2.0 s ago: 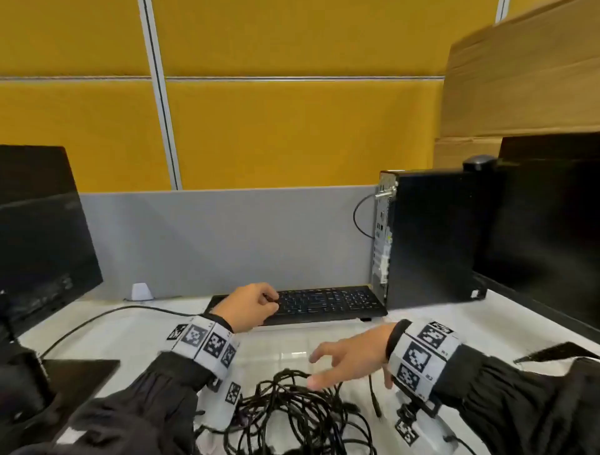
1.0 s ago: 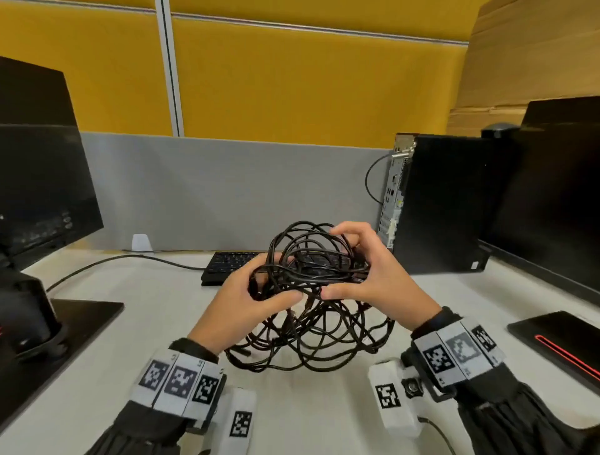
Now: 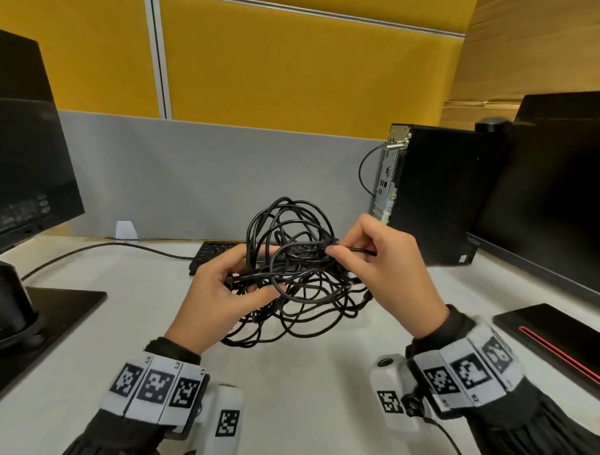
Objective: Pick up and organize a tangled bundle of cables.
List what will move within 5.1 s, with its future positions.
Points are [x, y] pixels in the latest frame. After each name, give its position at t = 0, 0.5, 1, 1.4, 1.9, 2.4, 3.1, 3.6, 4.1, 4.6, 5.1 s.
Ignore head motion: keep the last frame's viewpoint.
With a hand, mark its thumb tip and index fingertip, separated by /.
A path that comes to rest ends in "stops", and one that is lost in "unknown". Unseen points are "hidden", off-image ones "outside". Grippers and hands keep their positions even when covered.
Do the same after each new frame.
tangled bundle of black cables: [296, 273] [302, 282] [294, 293] [291, 283] [285, 287] [296, 290] [303, 289] [296, 307] [285, 343] [286, 344] [309, 334]
left hand: [284, 286]/[286, 255] [287, 296]/[289, 254] [280, 298]/[280, 264] [274, 285]/[273, 254] [245, 252]/[245, 263] [249, 249]/[248, 273] [279, 279]/[263, 255] [274, 266]/[281, 265] [274, 274]/[277, 282] [283, 296]/[276, 268] [285, 330]/[289, 323]
right hand: [325, 248]/[345, 255] [329, 234]/[309, 217] [290, 236]/[275, 224] [315, 231]/[303, 234] [327, 236]/[331, 243] [347, 233]/[339, 222] [333, 259]/[335, 231] [318, 265]/[311, 238] [306, 291]/[301, 296] [305, 279]/[306, 286] [325, 252]/[319, 258]

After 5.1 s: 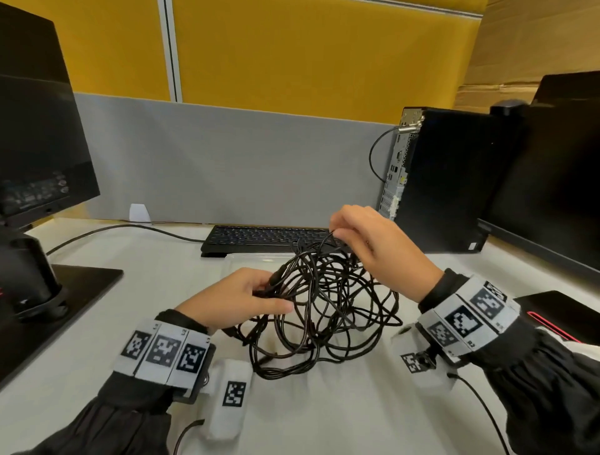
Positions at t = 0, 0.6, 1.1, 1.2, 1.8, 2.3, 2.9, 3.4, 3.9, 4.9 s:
tangled bundle of black cables: [321, 308] [319, 304] [314, 298] [314, 292] [301, 269] [296, 257] [311, 272] [310, 268] [304, 270] [324, 303]
left hand: [296, 305]/[301, 299] [297, 271]/[296, 290] [294, 255]/[295, 280] [289, 254]/[288, 278] [275, 245]/[280, 265] [252, 242]/[253, 259] [270, 237]/[272, 256] [292, 262]/[288, 255] [269, 229]/[286, 252] [237, 227]/[251, 265]
right hand: [336, 230]/[330, 236] [321, 243]/[312, 247] [314, 254]/[309, 255] [318, 241]/[317, 239] [341, 296]/[350, 296] [442, 204]/[430, 215] [383, 339]/[368, 308] [354, 283]/[350, 297] [349, 279]/[351, 300] [342, 281]/[327, 265]

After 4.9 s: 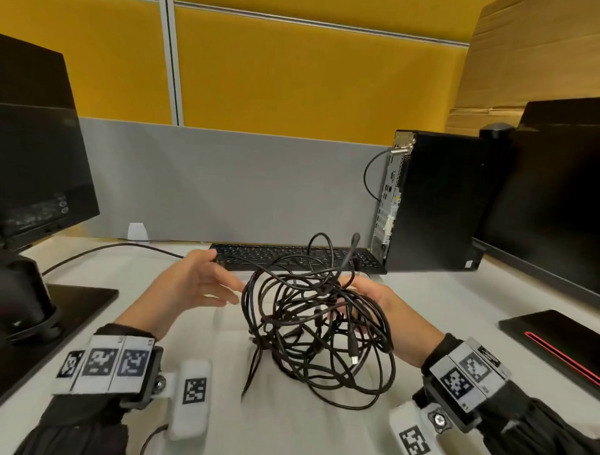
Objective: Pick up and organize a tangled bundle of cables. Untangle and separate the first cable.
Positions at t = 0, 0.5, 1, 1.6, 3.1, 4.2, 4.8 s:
tangled bundle of black cables: [317, 325] [322, 328] [341, 354] [329, 354] [307, 361] [359, 373] [347, 372]
left hand: [231, 250]/[244, 287] [263, 266]/[283, 276] [268, 256]/[282, 261] [171, 226]/[186, 231] [276, 259]/[286, 269] [210, 253]/[215, 263] [266, 273]/[253, 290]
right hand: [335, 303]/[321, 286] [335, 298]/[333, 294] [365, 279]/[326, 249] [336, 298]/[346, 312] [314, 291]/[320, 302] [363, 349]/[347, 318] [348, 363]/[352, 369]

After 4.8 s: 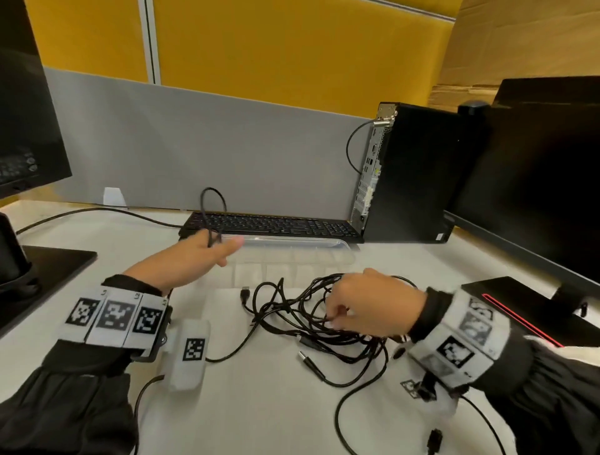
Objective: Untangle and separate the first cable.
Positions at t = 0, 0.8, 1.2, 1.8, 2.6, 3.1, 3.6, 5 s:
tangled bundle of black cables: [323, 321] [310, 298] [296, 311] [296, 312] [323, 307] [333, 313] [320, 314] [288, 252]
left hand: [249, 230]/[236, 249] [261, 229]/[258, 256] [268, 236]/[263, 263] [274, 238]/[269, 265] [320, 214]/[316, 240] [322, 323]/[330, 278] [325, 282]/[312, 296] [268, 242]/[272, 210]
right hand: [324, 313]/[328, 320] [394, 170]/[384, 171] [280, 218]/[289, 228] [299, 235]/[268, 189] [326, 188]/[311, 184] [483, 115]/[458, 134] [433, 209]/[433, 226] [331, 240]/[317, 233]

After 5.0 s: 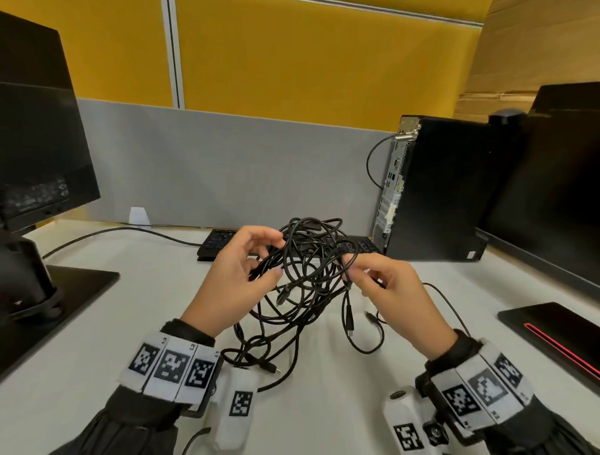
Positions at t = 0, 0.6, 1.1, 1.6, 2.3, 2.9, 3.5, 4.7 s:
tangled bundle of black cables: [302, 281] [299, 296] [295, 305] [288, 332] [314, 330] [314, 331] [326, 339] [327, 337]
left hand: [281, 271]/[285, 238] [278, 265]/[286, 238] [276, 264]/[275, 244] [283, 285]/[284, 270] [226, 231]/[235, 227] [290, 264]/[291, 275] [213, 217]/[231, 211] [248, 225]/[239, 211]
right hand: [348, 268]/[333, 261] [338, 264]/[343, 277] [341, 280]/[337, 266] [292, 301]/[286, 287] [327, 302]/[333, 307] [315, 293]/[321, 291] [339, 303]/[350, 309] [340, 303]/[351, 309]

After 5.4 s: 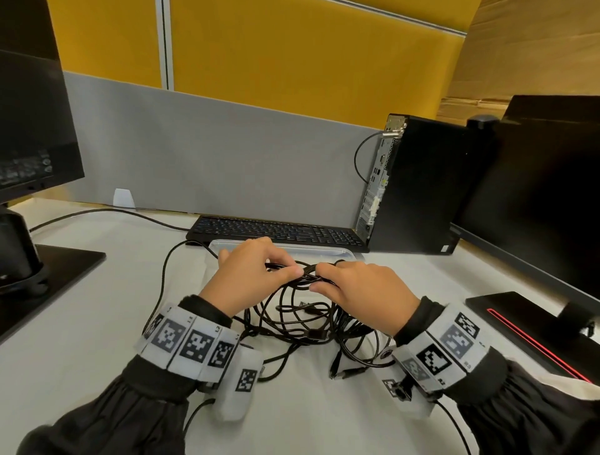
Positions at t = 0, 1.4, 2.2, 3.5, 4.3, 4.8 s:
tangled bundle of black cables: [307, 314] [315, 316] [319, 319] [330, 288] [342, 290] [337, 287]
left hand: [307, 263]/[304, 271] [310, 253]/[303, 255] [321, 268]/[314, 246] [295, 247]/[299, 259] [298, 269]/[312, 230] [299, 267]/[313, 220]
right hand: [307, 279]/[314, 272] [317, 279]/[323, 275] [331, 283]/[334, 282] [369, 274]/[374, 268] [376, 237]/[368, 242] [353, 239]/[335, 233]

